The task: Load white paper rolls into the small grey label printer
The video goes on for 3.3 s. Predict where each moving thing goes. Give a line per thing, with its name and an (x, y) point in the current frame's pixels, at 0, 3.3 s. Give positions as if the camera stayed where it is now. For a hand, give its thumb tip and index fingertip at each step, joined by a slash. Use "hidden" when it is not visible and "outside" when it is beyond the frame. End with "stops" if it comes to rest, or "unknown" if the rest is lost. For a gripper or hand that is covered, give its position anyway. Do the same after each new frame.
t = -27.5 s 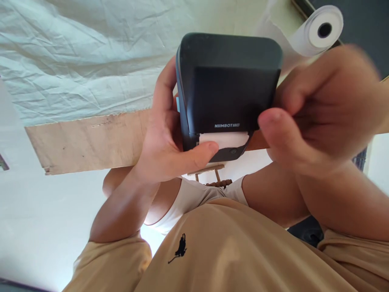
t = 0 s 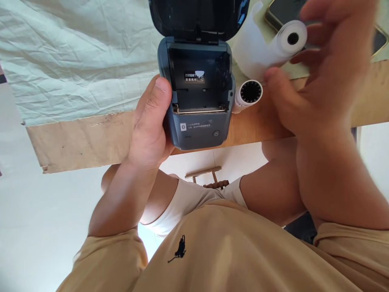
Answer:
small grey label printer: (196, 88) (203, 95)
thick white paper roll: (287, 43) (203, 134)
left hand: (166, 62)/(191, 90) (202, 98)/(190, 67)
right hand: (277, 75)/(296, 11) (229, 93)/(228, 60)

